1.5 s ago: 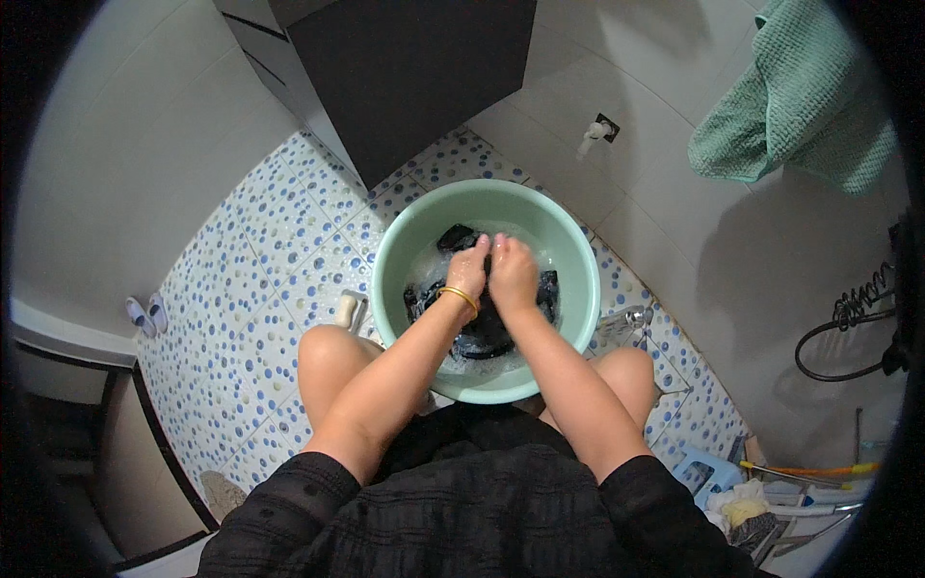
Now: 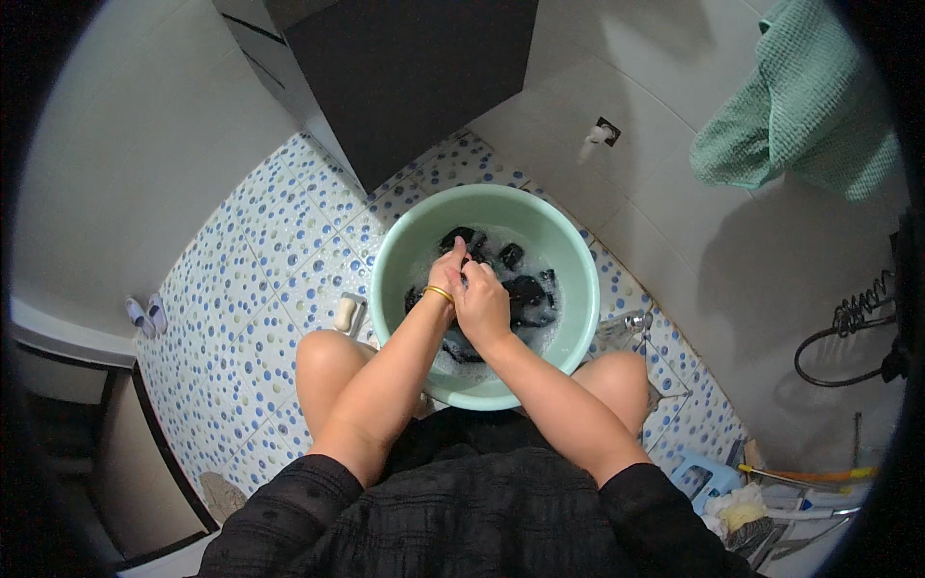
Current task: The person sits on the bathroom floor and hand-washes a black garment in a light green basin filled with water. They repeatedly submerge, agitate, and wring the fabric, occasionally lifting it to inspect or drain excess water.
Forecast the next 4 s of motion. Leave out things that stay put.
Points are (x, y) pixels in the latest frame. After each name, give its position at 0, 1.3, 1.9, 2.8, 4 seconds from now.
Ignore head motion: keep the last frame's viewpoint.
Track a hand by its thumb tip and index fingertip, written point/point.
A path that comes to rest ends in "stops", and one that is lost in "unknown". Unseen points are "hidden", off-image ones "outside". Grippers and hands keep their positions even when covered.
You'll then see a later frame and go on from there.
left hand: (468, 244)/(483, 263) (463, 232)/(482, 235) (505, 237)/(503, 244) (482, 241)/(484, 242) (486, 245)/(497, 248)
right hand: (462, 259)/(477, 265) (455, 266)/(473, 251) (524, 254)/(527, 232) (486, 240)/(493, 242) (500, 243)/(504, 250)

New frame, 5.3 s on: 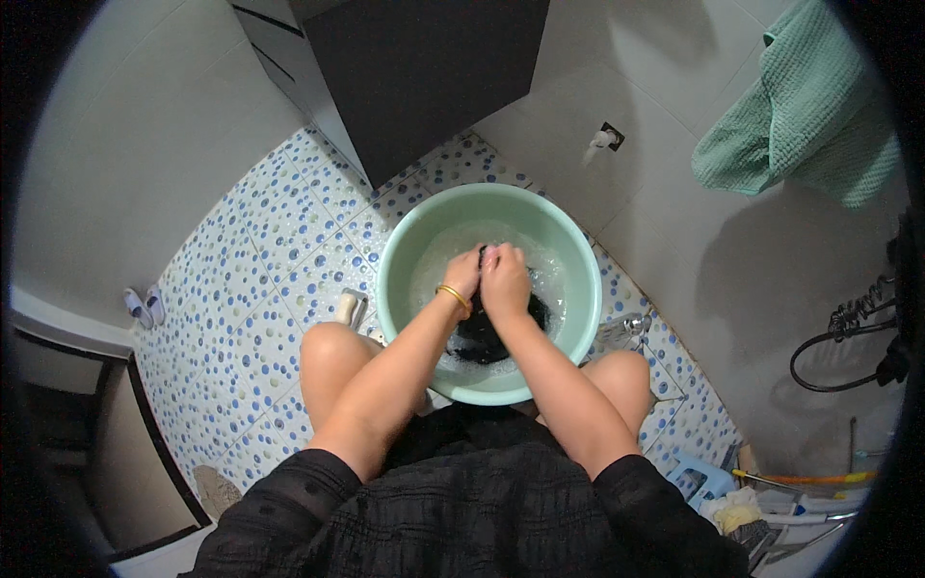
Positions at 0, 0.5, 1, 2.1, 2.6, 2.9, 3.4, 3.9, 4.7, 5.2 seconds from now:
black garment with white dots: (487, 318) (496, 292) (518, 261) (514, 266) (521, 208) (501, 281) (483, 299) (494, 301) (495, 295) (460, 272)
left hand: (483, 247)/(484, 244) (472, 254)/(465, 233) (452, 142)/(425, 159) (540, 160)/(538, 141) (417, 74)/(468, 65) (415, 218)/(443, 216) (455, 267)/(437, 252) (481, 238)/(493, 248) (493, 253)/(488, 231) (418, 214)/(445, 206)
right hand: (488, 254)/(494, 257) (535, 266)/(551, 250) (626, 211)/(625, 216) (600, 91)/(574, 117) (587, 255)/(579, 216) (573, 243)/(559, 225) (512, 269)/(506, 259) (489, 241)/(501, 248) (511, 223)/(512, 240) (492, 306)/(489, 270)

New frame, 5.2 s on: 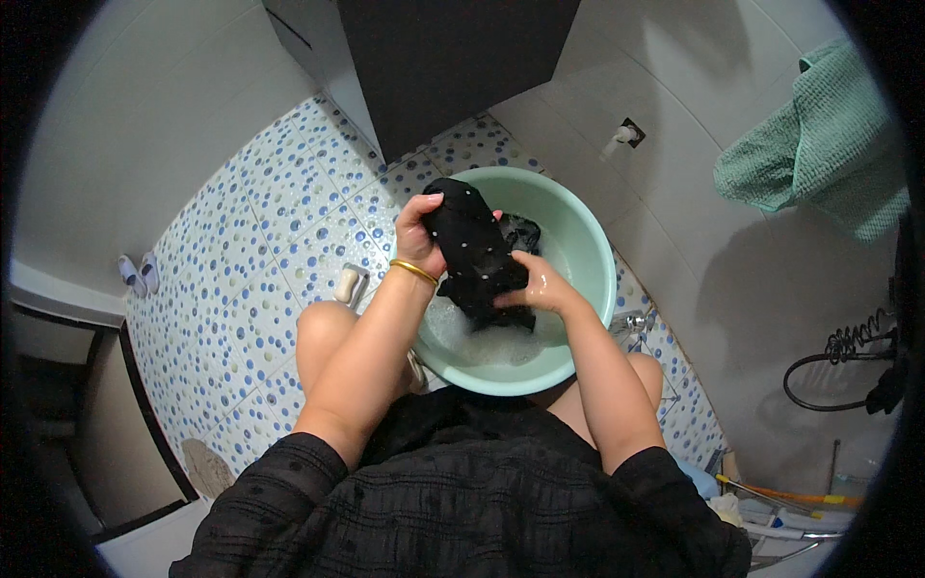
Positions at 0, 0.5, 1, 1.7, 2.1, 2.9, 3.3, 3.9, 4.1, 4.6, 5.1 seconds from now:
black garment with white dots: (477, 257) (495, 268) (508, 285) (478, 298) (485, 309) (489, 277) (505, 271) (493, 284) (507, 295) (483, 303) (505, 294)
left hand: (442, 194)/(471, 188) (486, 214)/(496, 222) (509, 235)/(513, 243) (472, 225)/(484, 232) (489, 231)/(497, 241) (472, 209)/(486, 198) (476, 222)/(488, 206) (480, 227)/(499, 243) (506, 245)/(500, 246) (474, 224)/(482, 234) (494, 241)/(499, 255)
right hand: (504, 294)/(504, 256) (485, 254)/(496, 247) (527, 219)/(535, 231) (474, 265)/(481, 250) (493, 241)/(501, 247) (509, 274)/(511, 253) (559, 219)/(551, 204) (480, 251)/(490, 245) (534, 226)/(541, 231) (492, 255)/(500, 241) (517, 224)/(526, 232)

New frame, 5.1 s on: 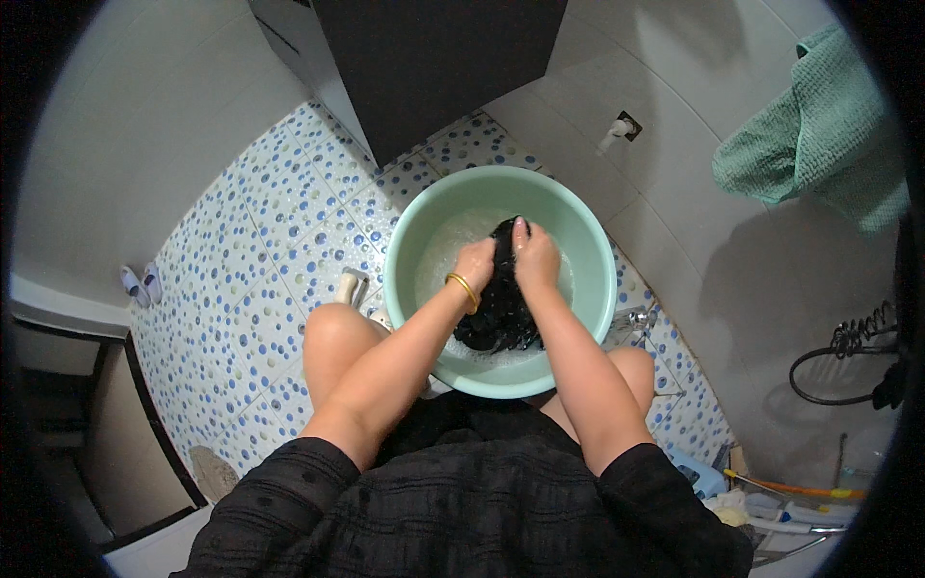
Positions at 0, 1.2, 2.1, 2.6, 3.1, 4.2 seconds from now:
black garment with white dots: (502, 296) (484, 252) (496, 285) (524, 270) (507, 275) (496, 295)
left hand: (488, 243)/(495, 257) (469, 211)/(498, 215) (476, 317)/(487, 254) (498, 279)/(499, 256) (485, 265)/(468, 215) (495, 239)/(495, 247)
right hand: (511, 225)/(521, 233) (487, 264)/(504, 246) (515, 312)/(522, 253) (539, 263)/(540, 238) (537, 259)/(562, 242) (516, 227)/(526, 230)

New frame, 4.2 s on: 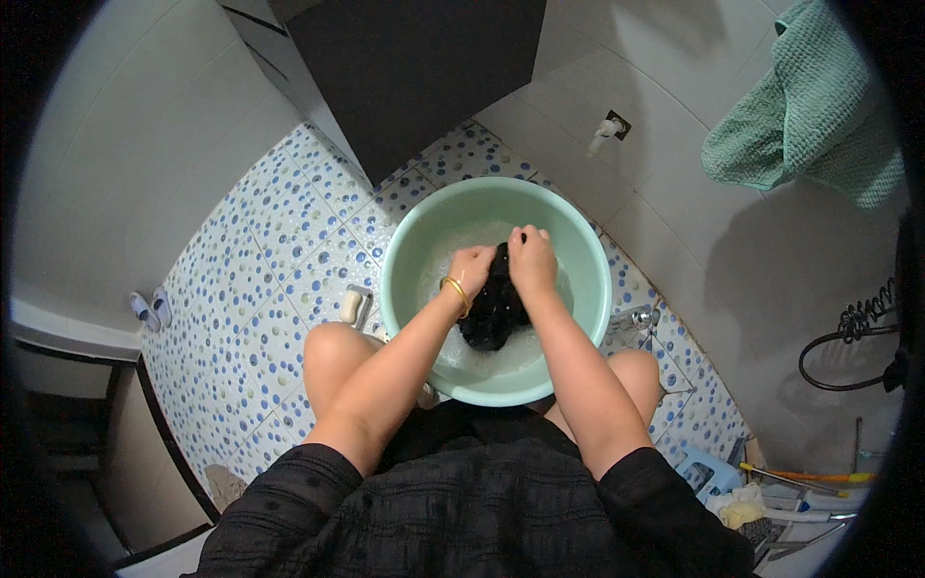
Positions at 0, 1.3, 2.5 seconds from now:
black garment with white dots: (496, 303) (528, 246) (510, 272)
left hand: (491, 249)/(492, 256) (519, 235)/(531, 212) (477, 234)/(501, 233)
right hand: (512, 235)/(521, 238) (638, 216)/(590, 186) (550, 232)/(513, 232)

